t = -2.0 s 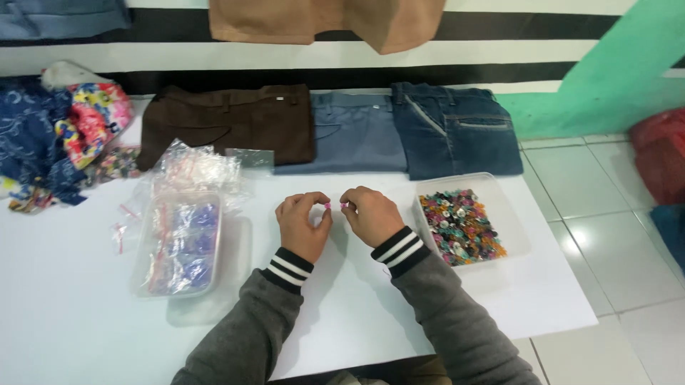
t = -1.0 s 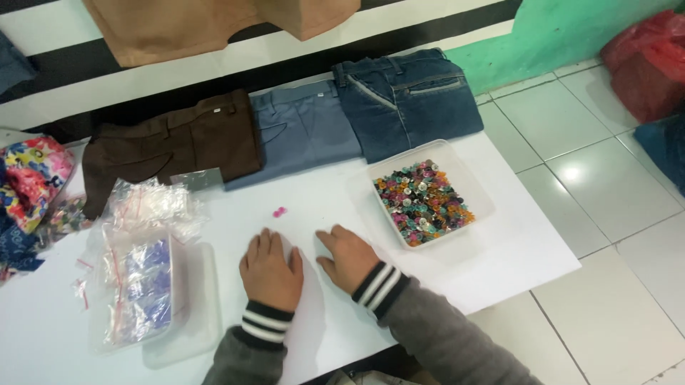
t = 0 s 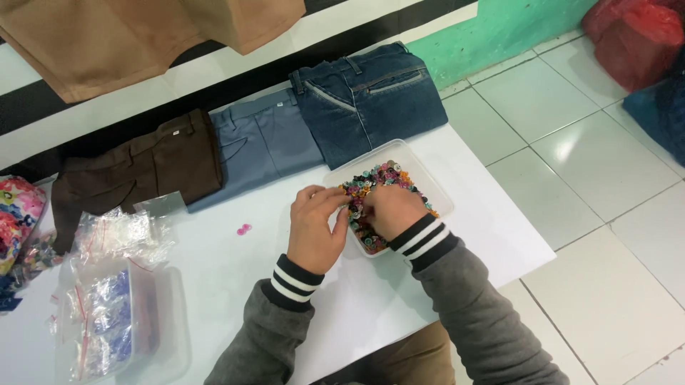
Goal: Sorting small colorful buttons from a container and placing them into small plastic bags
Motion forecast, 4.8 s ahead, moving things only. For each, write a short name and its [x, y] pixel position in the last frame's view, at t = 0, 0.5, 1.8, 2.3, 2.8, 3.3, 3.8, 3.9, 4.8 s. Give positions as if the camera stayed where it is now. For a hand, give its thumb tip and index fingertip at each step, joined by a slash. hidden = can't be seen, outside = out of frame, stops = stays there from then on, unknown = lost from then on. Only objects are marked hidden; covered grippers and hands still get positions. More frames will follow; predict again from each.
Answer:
pink button: hidden hidden [333, 196] [291, 223] [242, 244] [235, 241] stops
pink button: hidden hidden [339, 190] [295, 216] [247, 240] [239, 235] [241, 238] stops
left hand: [344, 209]/[348, 200] [354, 201]/[352, 188] [341, 197]/[336, 190] [303, 221]/[297, 217] [251, 248]/[247, 244] [241, 246]/[241, 242] [238, 244]/[237, 239] [229, 243]/[230, 236] [238, 230]/[237, 226]
right hand: [373, 220]/[367, 215] [353, 192]/[351, 189] [344, 189]/[339, 180] [303, 211]/[295, 205] [256, 241]/[252, 235] [253, 238]/[248, 228] [251, 237]/[246, 231] [252, 227]/[246, 224] [248, 225]/[243, 223]

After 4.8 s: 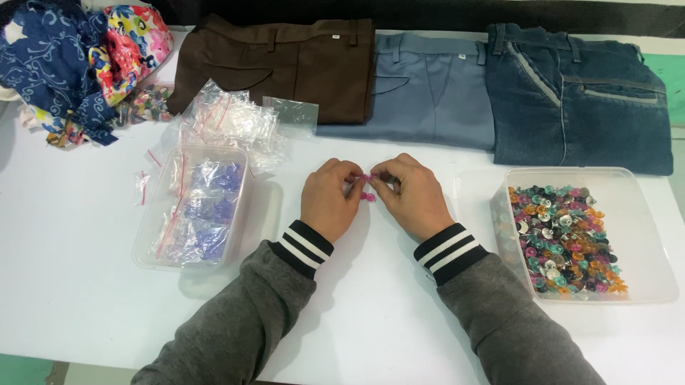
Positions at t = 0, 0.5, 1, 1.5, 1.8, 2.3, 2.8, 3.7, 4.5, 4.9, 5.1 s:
pink button: [370, 198] [370, 198] [373, 194] [375, 191] [372, 186] [371, 184] [369, 190] stops
left hand: [362, 180]/[361, 176] [363, 202]/[366, 188] [363, 198]/[365, 196] [356, 188]/[356, 189] [360, 191]/[360, 188] [361, 191]/[361, 187] [356, 197]/[353, 186] [399, 277]/[402, 274] [571, 253]/[575, 246] [542, 230]/[545, 229] [548, 231]/[552, 231]
right hand: [377, 182]/[372, 176] [372, 203]/[373, 188] [379, 194]/[373, 193] [382, 188]/[377, 185] [381, 192]/[376, 187] [378, 192]/[371, 185] [377, 194]/[378, 186] [412, 285]/[407, 271] [619, 314]/[611, 296] [617, 314]/[608, 293] [616, 305]/[615, 282]

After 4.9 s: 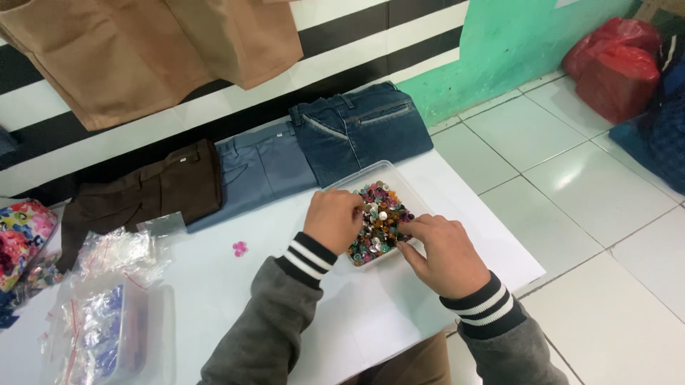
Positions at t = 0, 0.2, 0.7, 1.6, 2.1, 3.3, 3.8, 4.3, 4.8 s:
pink button: hidden hidden hidden hidden hidden [334, 202] [329, 201] [286, 219] [236, 248]
pink button: hidden hidden hidden hidden hidden hidden [336, 200] [288, 216] [235, 248]
left hand: [357, 214]/[360, 212] [351, 213]/[355, 211] [347, 207]/[349, 199] [345, 205]/[349, 200] [336, 199]/[338, 194] [332, 205]/[332, 199] [322, 202]/[326, 196] [283, 221]/[281, 215] [232, 252]/[231, 248]
right hand: [402, 243]/[399, 232] [400, 237]/[398, 223] [392, 202]/[383, 199] [360, 223]/[357, 214] [352, 198]/[344, 186] [361, 215]/[351, 207] [342, 206]/[341, 196] [298, 219]/[290, 207] [246, 251]/[237, 245]

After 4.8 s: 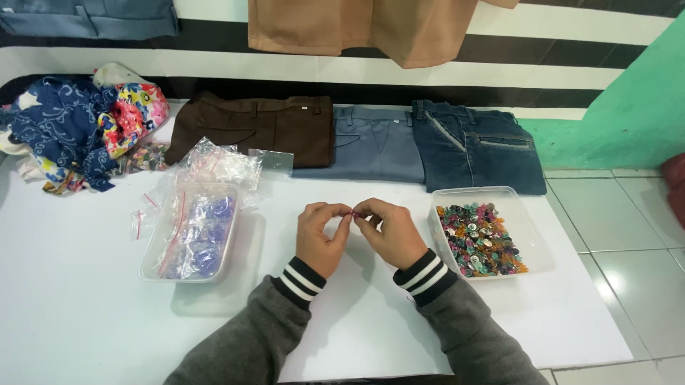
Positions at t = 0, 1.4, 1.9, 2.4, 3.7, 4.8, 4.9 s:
pink button: [351, 214] [334, 220] stops
pink button: [355, 214] [339, 222] [340, 221] [339, 222] stops
left hand: [349, 217]/[350, 213] [332, 224]/[332, 222] [331, 224]/[329, 222] [326, 228]/[327, 221] [350, 244]/[363, 242] [448, 243]/[452, 249] [445, 239]/[452, 248]
right hand: [358, 221]/[352, 212] [345, 224]/[342, 219] [343, 223]/[342, 219] [345, 225]/[345, 218] [360, 253]/[358, 243] [480, 242]/[471, 238] [474, 242]/[471, 242]

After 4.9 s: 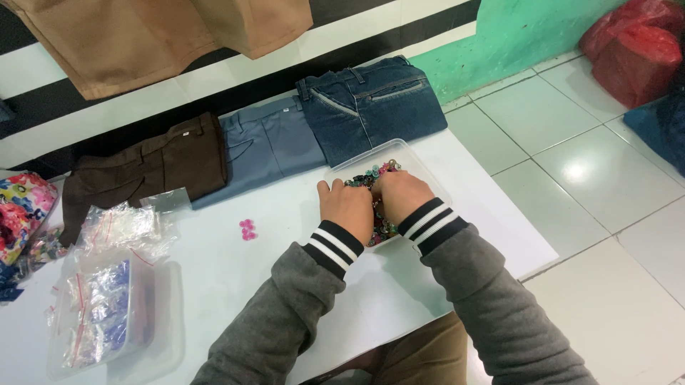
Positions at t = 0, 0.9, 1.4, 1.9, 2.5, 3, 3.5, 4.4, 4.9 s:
pink button: hidden hidden hidden hidden [355, 188] [337, 191] [330, 190] [301, 208] [240, 251]
pink button: hidden hidden hidden hidden hidden hidden hidden [315, 201] [262, 242]
left hand: [352, 213]/[359, 219] [357, 204]/[362, 206] [352, 203]/[357, 197] [344, 201]/[347, 190] [353, 194]/[354, 183] [339, 195]/[338, 187] [329, 192]/[330, 184] [304, 212]/[301, 204] [241, 255]/[240, 250]
right hand: [381, 205]/[380, 205] [398, 208]/[390, 205] [381, 212]/[374, 211] [352, 197]/[345, 190] [361, 190]/[356, 185] [351, 199]/[344, 185] [347, 202]/[342, 192] [314, 210]/[307, 202] [261, 247]/[257, 242]

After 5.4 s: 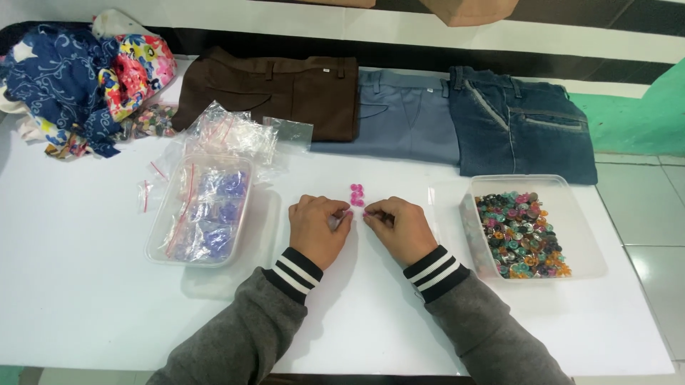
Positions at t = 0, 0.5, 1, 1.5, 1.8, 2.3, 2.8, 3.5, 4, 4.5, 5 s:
small clear zip bag: [288, 130] [288, 130] [288, 130] [288, 130] [288, 130] [316, 125] [327, 148] [342, 159] [346, 163] [341, 165] [339, 163]
left hand: [349, 218]/[348, 212] [349, 212]/[348, 212] [349, 204]/[341, 216] [336, 191]/[329, 203] [334, 195]/[327, 203] [334, 182]/[323, 172] [345, 157]/[316, 131] [344, 178]/[339, 144] [350, 178]/[343, 147] [348, 171]/[337, 154] [347, 172]/[333, 152]
right hand: [369, 220]/[366, 213] [367, 214]/[366, 209] [369, 218]/[370, 215] [352, 201]/[350, 195] [310, 150]/[314, 126] [348, 122]/[338, 115] [353, 163]/[347, 159] [348, 162]/[347, 160] [354, 159]/[350, 159] [364, 168]/[356, 163] [364, 192]/[350, 185]

